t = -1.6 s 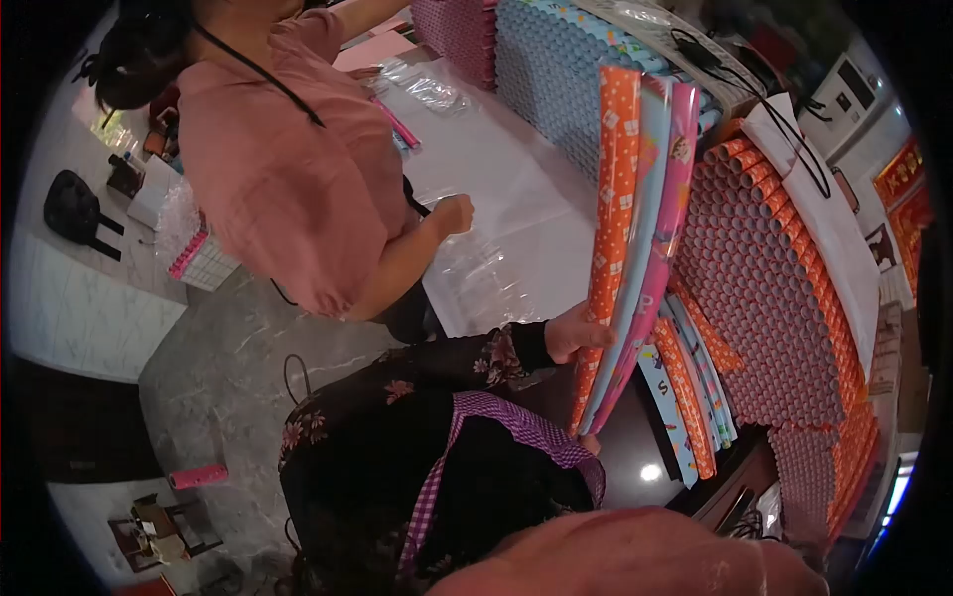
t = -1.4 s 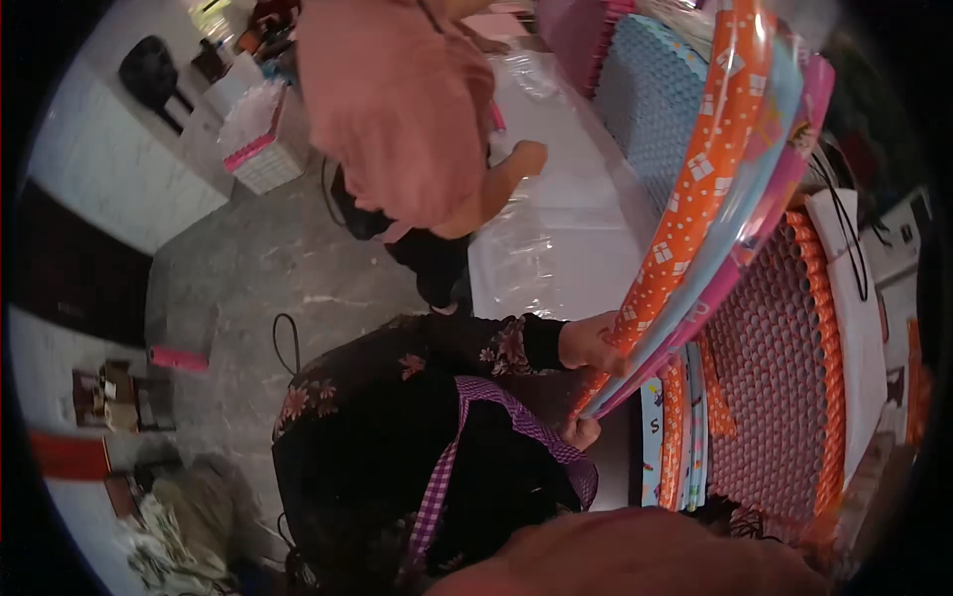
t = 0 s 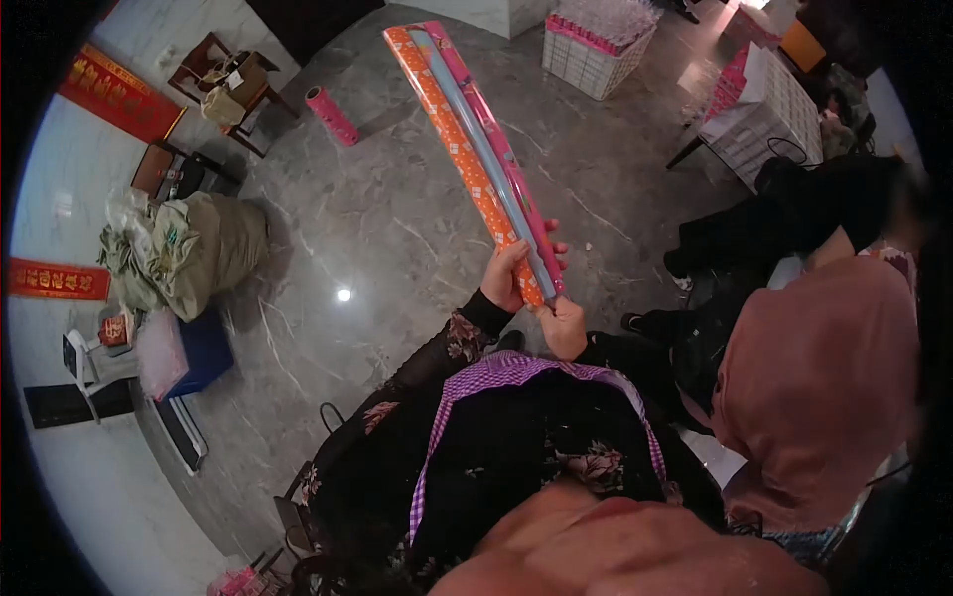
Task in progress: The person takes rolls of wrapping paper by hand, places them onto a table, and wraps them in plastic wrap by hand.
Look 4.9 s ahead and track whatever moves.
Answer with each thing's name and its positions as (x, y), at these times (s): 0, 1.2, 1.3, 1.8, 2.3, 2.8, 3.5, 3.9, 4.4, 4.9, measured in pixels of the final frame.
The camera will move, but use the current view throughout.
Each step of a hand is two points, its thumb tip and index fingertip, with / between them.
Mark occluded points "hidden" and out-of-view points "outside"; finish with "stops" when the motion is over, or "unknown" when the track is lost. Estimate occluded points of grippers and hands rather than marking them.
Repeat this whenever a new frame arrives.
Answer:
plastic-wrapped bundle of orange, blue and pink paper rolls: (476, 156) (476, 86) (490, 67) (607, 40) (704, 37) (731, 40) (735, 44) (733, 75) (735, 102) (740, 113)
left hand: (519, 239)/(548, 219) (493, 105)/(511, 117) (506, 86)/(523, 99) (614, 52)/(620, 65) (703, 49)/(706, 59) (723, 46)/(718, 44) (720, 32)/(723, 39) (714, 54)/(715, 65) (713, 78)/(714, 92) (725, 101)/(721, 109)
right hand: (530, 302)/(527, 294) (504, 142)/(509, 150) (510, 125)/(516, 134) (602, 74)/(600, 80) (689, 59)/(685, 62) (709, 40)/(705, 43) (701, 30)/(697, 29) (695, 50)/(691, 48) (693, 77)/(688, 74) (710, 98)/(706, 95)

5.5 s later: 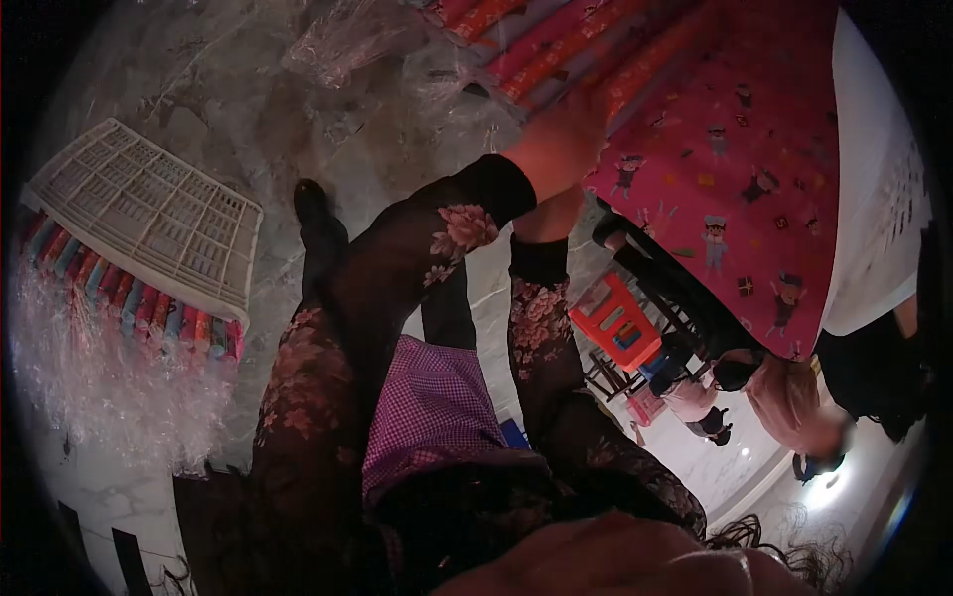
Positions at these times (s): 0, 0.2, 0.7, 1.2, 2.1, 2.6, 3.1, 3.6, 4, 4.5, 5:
plastic-wrapped bundle of orange, blue and pink paper rolls: (652, 66) (662, 59) (659, 65) (636, 92) hidden hidden hidden hidden hidden hidden hidden
left hand: (606, 141)/(603, 97) (606, 134)/(618, 87) (599, 118)/(621, 85) (614, 147)/(629, 91) (616, 140)/(612, 109) (619, 136)/(619, 108) (573, 154)/(591, 131) (500, 327)/(495, 305) (617, 383)/(616, 368) (676, 398)/(676, 387) (677, 392)/(678, 383)
right hand: (516, 169)/(537, 148) (514, 158)/(535, 135) (523, 159)/(523, 142) (515, 183)/(520, 158) (549, 232)/(530, 220) (508, 364)/(501, 367) (481, 410)/(470, 410) (478, 422)/(471, 418) (544, 420)/(542, 417) (558, 393)/(550, 390) (589, 393)/(583, 392)

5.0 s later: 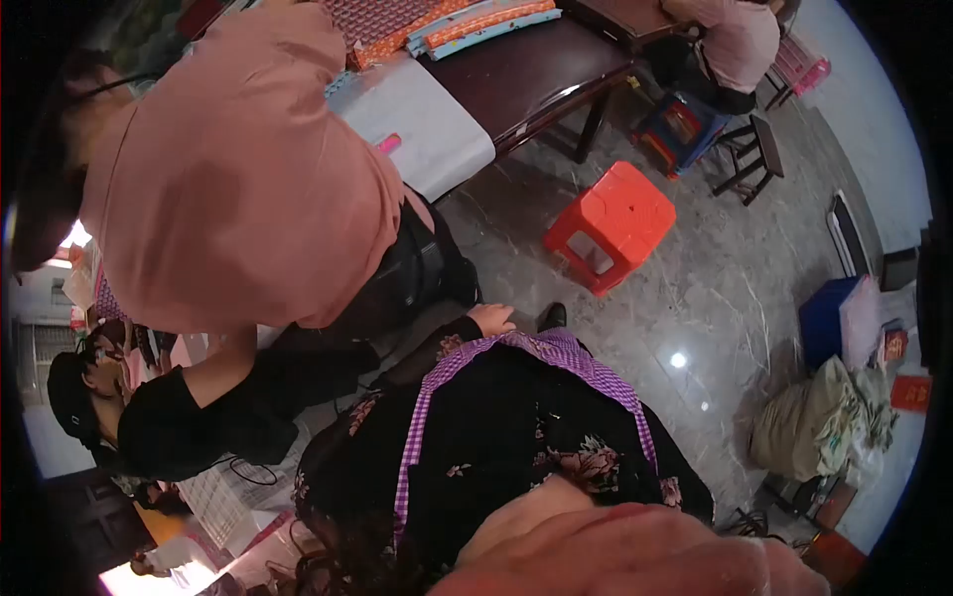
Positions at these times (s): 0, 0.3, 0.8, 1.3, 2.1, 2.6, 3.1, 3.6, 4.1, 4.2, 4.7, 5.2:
left hand: (513, 327)/(508, 314) (519, 292)/(508, 282) (506, 188)/(497, 179) (500, 169)/(493, 167) (518, 77)/(509, 82) (514, 63)/(505, 67) (484, 40)/(479, 41) (474, 11)/(470, 11) (482, 36)/(479, 37) (481, 42)/(477, 42) (470, 75)/(466, 74) (489, 297)/(478, 290)
right hand: (605, 379)/(606, 383) (646, 295)/(648, 297) (608, 217)/(608, 221) (563, 131)/(564, 132) (525, 72)/(520, 71) (528, 68)/(521, 64) (527, 71)/(522, 68) (527, 70)/(521, 67) (518, 57)/(512, 57) (505, 57)/(500, 58) (479, 103)/(475, 107) (505, 262)/(503, 267)

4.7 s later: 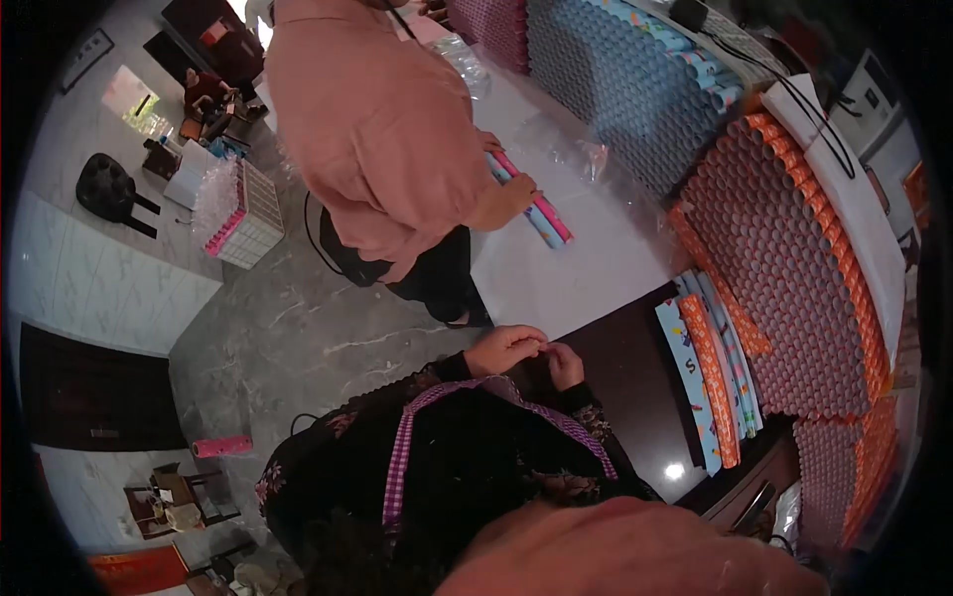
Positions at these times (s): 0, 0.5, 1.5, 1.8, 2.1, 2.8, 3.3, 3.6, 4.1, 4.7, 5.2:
left hand: (532, 344)/(545, 340) (310, 320)/(321, 314) (255, 163)/(263, 156) (273, 125)/(284, 121) (270, 95)/(278, 90) (314, 13)/(318, 7) outside outside outside outside outside
right hand: (552, 352)/(547, 346) (392, 347)/(392, 345) (295, 58)/(295, 52) (330, 46)/(331, 42) (336, 42)/(336, 38) outside outside outside outside outside outside

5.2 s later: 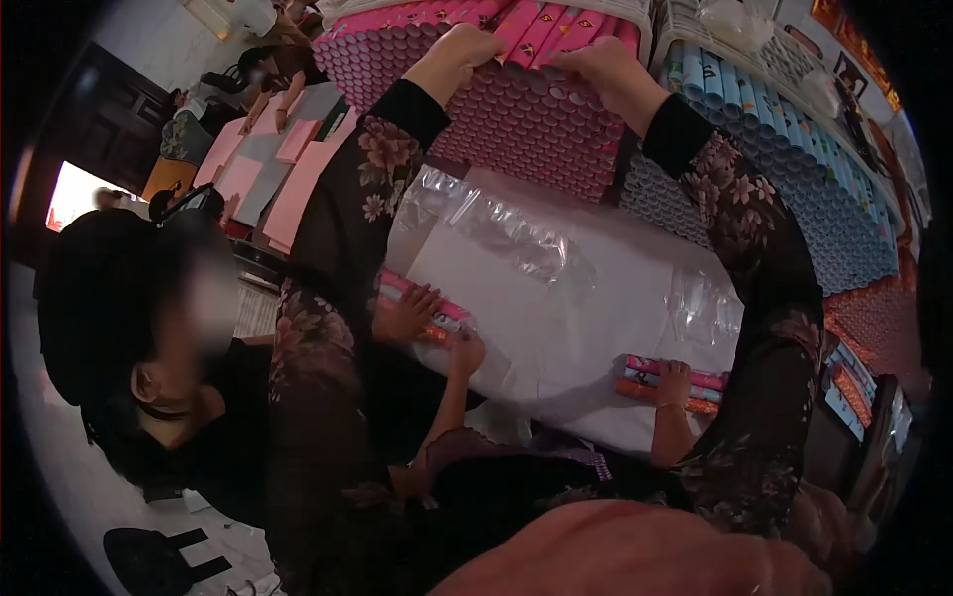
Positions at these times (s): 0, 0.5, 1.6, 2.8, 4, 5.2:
bunch of pink wrapping paper rolls: (558, 34) (561, 44) outside hidden (829, 550) hidden
pink wrapping paper roll: (517, 27) (519, 32) outside hidden (839, 546) hidden
left hand: (505, 42)/(495, 59) (524, 42)/(527, 49) (471, 544)/(476, 525) outside (785, 558)/(786, 547) unknown
right hand: (560, 71)/(546, 58) (557, 36)/(541, 45) (486, 550)/(484, 526) outside (787, 564)/(793, 552) unknown

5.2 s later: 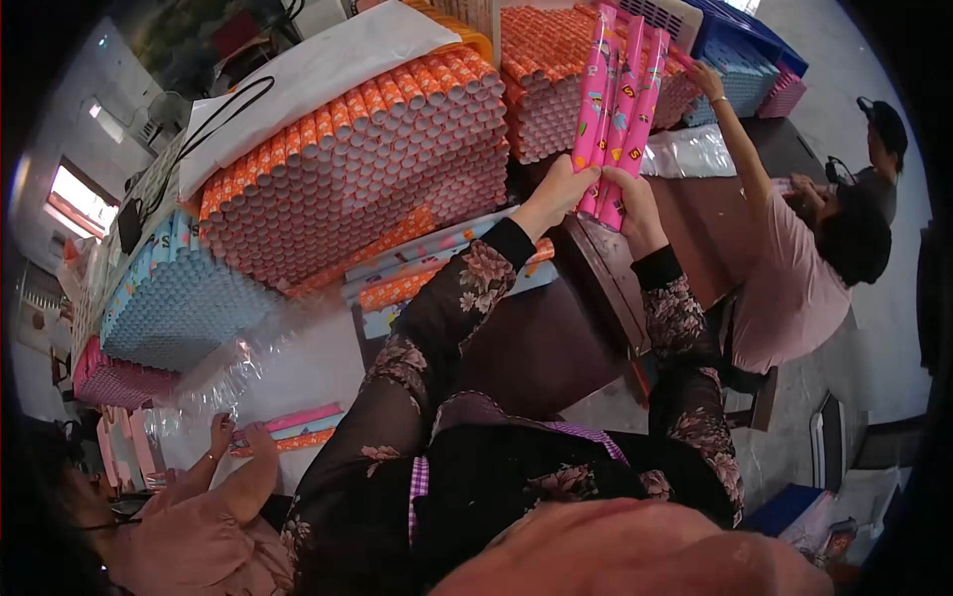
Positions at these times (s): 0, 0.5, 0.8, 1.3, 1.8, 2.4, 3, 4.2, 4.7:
bunch of pink wrapping paper rolls: (630, 112) (597, 56) (564, 37) (548, 39) (557, 51) (571, 54) hidden hidden hidden
pink wrapping paper roll: (593, 97) (567, 51) (536, 39) (523, 41) (530, 51) (562, 62) (563, 167) (402, 407) (393, 406)
left hand: (596, 167)/(602, 170) (594, 97)/(595, 100) (573, 74)/(574, 81) (563, 63)/(559, 69) (560, 67)/(554, 76) (590, 83)/(584, 94) (585, 275)/(571, 267) (359, 359)/(371, 373) (347, 356)/(354, 371)
right hand: (608, 168)/(599, 162) (602, 96)/(593, 98) (579, 71)/(570, 76) (559, 47)/(555, 54) (553, 52)/(563, 60) (574, 40)/(583, 42) (561, 186)/(550, 187) (457, 460)/(455, 454) (446, 451)/(450, 447)

